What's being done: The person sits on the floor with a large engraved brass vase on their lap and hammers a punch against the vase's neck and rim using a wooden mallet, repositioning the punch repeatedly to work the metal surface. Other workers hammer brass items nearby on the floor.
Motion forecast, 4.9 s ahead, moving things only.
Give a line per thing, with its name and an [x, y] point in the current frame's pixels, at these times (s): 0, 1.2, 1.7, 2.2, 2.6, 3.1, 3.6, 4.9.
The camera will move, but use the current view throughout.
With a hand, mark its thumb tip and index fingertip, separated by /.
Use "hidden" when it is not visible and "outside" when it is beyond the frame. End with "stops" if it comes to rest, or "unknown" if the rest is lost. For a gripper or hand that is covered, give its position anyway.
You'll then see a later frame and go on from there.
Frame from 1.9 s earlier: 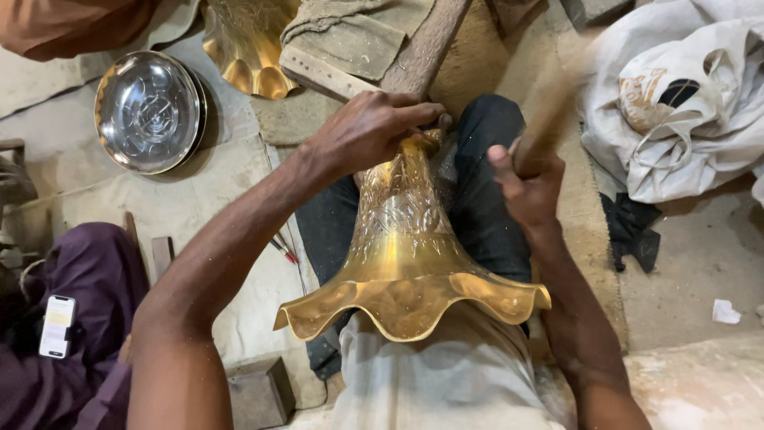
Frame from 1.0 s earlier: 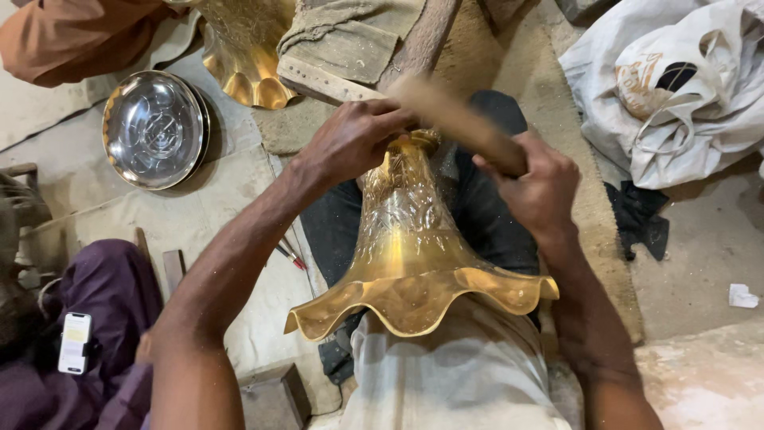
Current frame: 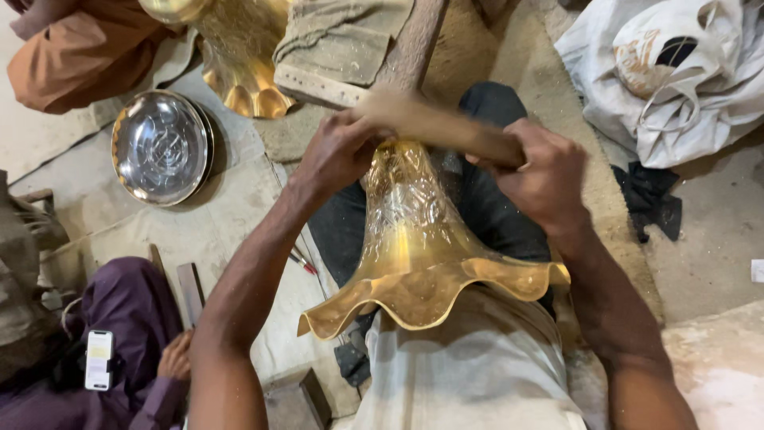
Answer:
flat wooden stick mallet: [444, 129] [430, 142] [411, 131] [396, 135] [377, 120] [374, 148] [354, 153] [323, 152]
left hand: [385, 133]/[395, 116] [364, 139]/[374, 116] [361, 143]/[365, 130] [351, 151]/[357, 139] [352, 145]/[352, 141] [343, 152]/[344, 142] [339, 157]/[340, 158] [335, 158]/[338, 158]
right hand: [470, 155]/[502, 144] [462, 159]/[493, 140] [458, 152]/[487, 134] [446, 151]/[473, 128] [452, 142]/[459, 117] [455, 129]/[451, 117] [439, 129]/[435, 117] [414, 136]/[395, 102]

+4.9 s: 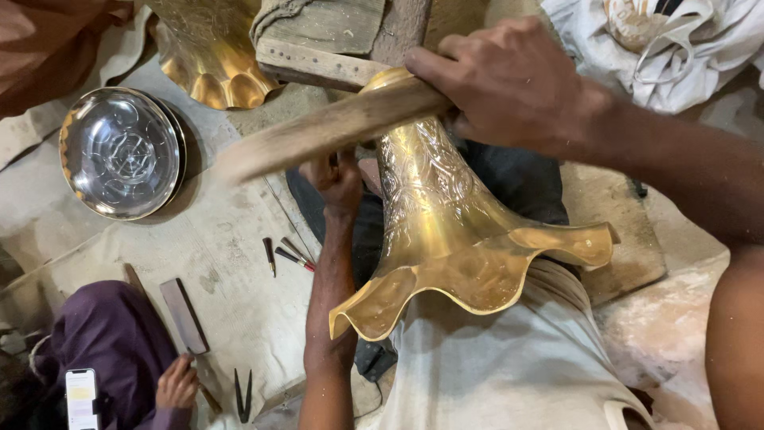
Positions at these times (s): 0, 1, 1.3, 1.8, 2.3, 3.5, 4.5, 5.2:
flat wooden stick mallet: [346, 127] [331, 150] [354, 136] [338, 160] [328, 177] [321, 171] [533, 62] [688, 128]
small dark steel punch: hidden hidden hidden hidden hidden hidden [319, 255] [262, 306]
left hand: [347, 139]/[351, 138] [339, 137]/[340, 134] [343, 146]/[335, 131] [353, 150]/[336, 135] [351, 152]/[337, 135] [351, 159]/[336, 148] [319, 256]/[326, 243] [261, 313]/[281, 295]
right hand: [450, 99]/[429, 60] [426, 106]/[404, 73] [413, 103]/[406, 71] [404, 123]/[399, 88] [404, 120]/[386, 84] [394, 116]/[401, 90] [572, 164]/[558, 139] [670, 166]/[624, 185]

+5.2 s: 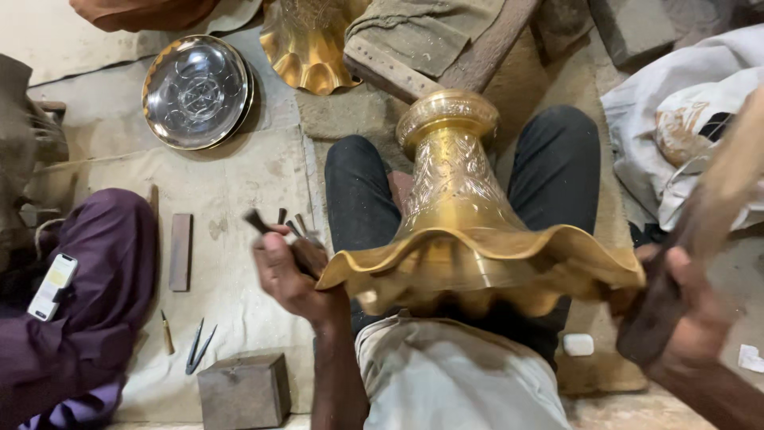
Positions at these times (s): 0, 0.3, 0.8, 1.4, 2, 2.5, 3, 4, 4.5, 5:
large engraved brass vase with wavy rim: [460, 215] [457, 212] [449, 202] [453, 230] stops
flat wooden stick mallet: [704, 227] [600, 271] [555, 230] [586, 142] [567, 143] [570, 142] [554, 142] [585, 144] [567, 132] [572, 132]
small dark steel punch: [270, 235] [302, 148] [569, 225] [493, 100] [508, 129] [505, 130] [505, 127] [503, 119] [502, 115] [495, 113]
left hand: [267, 239]/[289, 235] [317, 166]/[326, 159] [560, 232]/[548, 212] [489, 110]/[502, 92] [499, 134]/[507, 125] [502, 136]/[519, 126] [503, 134]/[515, 125] [495, 124]/[510, 113] [494, 122]/[508, 109] [489, 124]/[504, 106]
right hand: [679, 258]/[630, 263] [592, 277]/[554, 271] [533, 268]/[519, 274] [569, 211]/[600, 177] [550, 201]/[579, 189] [549, 180]/[572, 176] [533, 192]/[564, 190] [545, 206]/[581, 183] [555, 199]/[598, 168] [543, 196]/[590, 150]

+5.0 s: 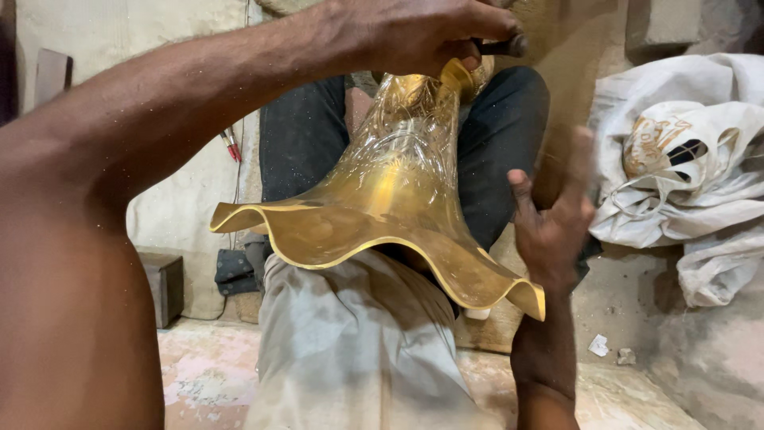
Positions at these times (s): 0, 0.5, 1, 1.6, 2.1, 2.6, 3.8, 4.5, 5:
flat wooden stick mallet: [571, 107] [573, 87] [570, 83] [575, 88] [553, 103] [583, 100] [529, 52] [472, 50] [467, 39]
small dark steel punch: [494, 48] [487, 43] [480, 40] [473, 39] [460, 47] [450, 40] [422, 32] hidden hidden
left hand: [481, 61]/[508, 42] [471, 52]/[507, 30] [466, 52]/[500, 29] [455, 55]/[485, 28] [433, 71]/[444, 62] [428, 57]/[452, 29] [413, 47]/[426, 15] [391, 45]/[401, 38] [377, 46]/[389, 40]
right hand: [507, 174]/[581, 137] [525, 166]/[609, 132] [512, 158]/[583, 116] [516, 147]/[588, 112] [536, 149]/[577, 112] [561, 136]/[567, 98] [540, 105]/[554, 78] [555, 97]/[565, 89] [550, 81]/[561, 54]

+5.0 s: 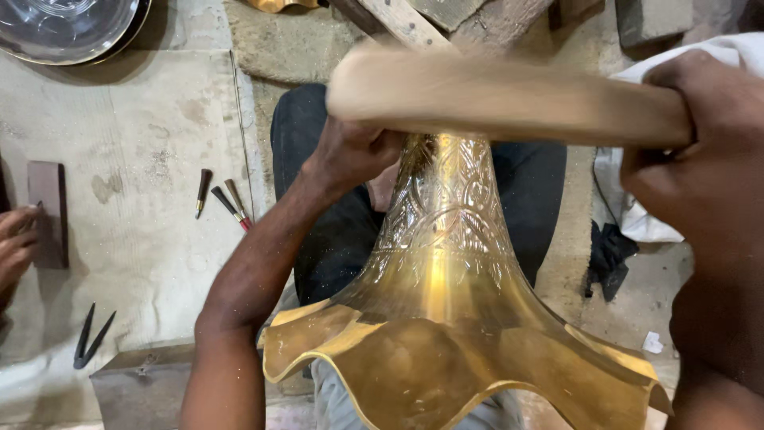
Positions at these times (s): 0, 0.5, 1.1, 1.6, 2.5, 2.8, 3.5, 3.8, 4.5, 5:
flat wooden stick mallet: [519, 99] [490, 95] [472, 100] [449, 126] [398, 114] [418, 110] [385, 143] [359, 158] [344, 169] [644, 27]
small dark steel punch: hidden hidden hidden hidden hidden hidden [353, 121] [353, 123] [348, 130] [315, 8]
left hand: [408, 113]/[420, 105] [403, 116]/[416, 107] [395, 107]/[412, 105] [382, 120]/[393, 111] [382, 127]/[384, 114] [387, 132]/[382, 112] [387, 139]/[377, 109] [387, 147]/[372, 114] [385, 142]/[374, 121] [360, 28]/[339, 2]
right hand: [631, 136]/[647, 110] [622, 135]/[630, 101] [608, 136]/[618, 104] [583, 121]/[600, 94] [548, 128]/[554, 83] [549, 121]/[555, 75] [536, 112]/[538, 73] [525, 116]/[527, 70] [492, 130]/[516, 67] [632, 119]/[685, 79]

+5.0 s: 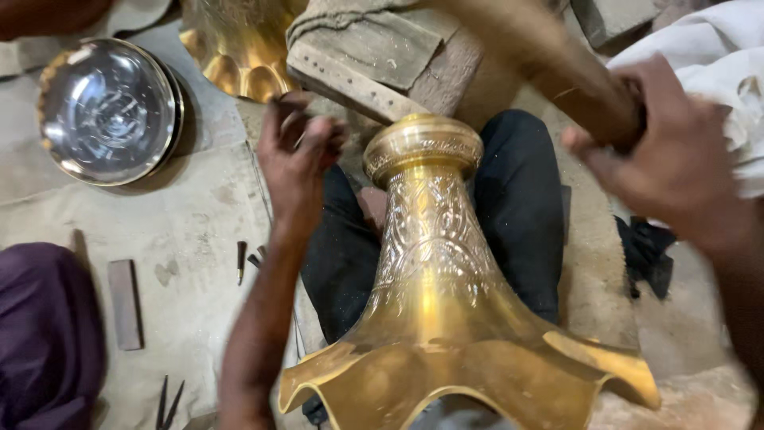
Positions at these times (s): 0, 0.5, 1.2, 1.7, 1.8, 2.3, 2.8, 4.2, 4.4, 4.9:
flat wooden stick mallet: [555, 62] [557, 119] [559, 93] [598, 75] [549, 88] [610, 70] [547, 74] [534, 40] [527, 39] [544, 21]
small dark steel punch: [286, 113] [492, 92] [491, 95] [481, 92] [482, 93] [475, 84] [467, 87] [447, 81] [442, 82] [433, 81]
left hand: [321, 120]/[306, 102] [483, 113]/[512, 69] [482, 104]/[506, 73] [462, 110]/[477, 89] [475, 107]/[493, 75] [467, 112]/[477, 83] [457, 109]/[477, 76] [438, 107]/[455, 71] [434, 109]/[447, 74] [432, 107]/[441, 71]
right hand: [568, 138]/[608, 94] [564, 195]/[583, 163] [619, 151]/[628, 106] [615, 143]/[623, 86] [600, 150]/[609, 96] [617, 137]/[618, 86] [610, 135]/[609, 90] [598, 107]/[596, 53] [593, 110]/[592, 51] [587, 120]/[579, 70]

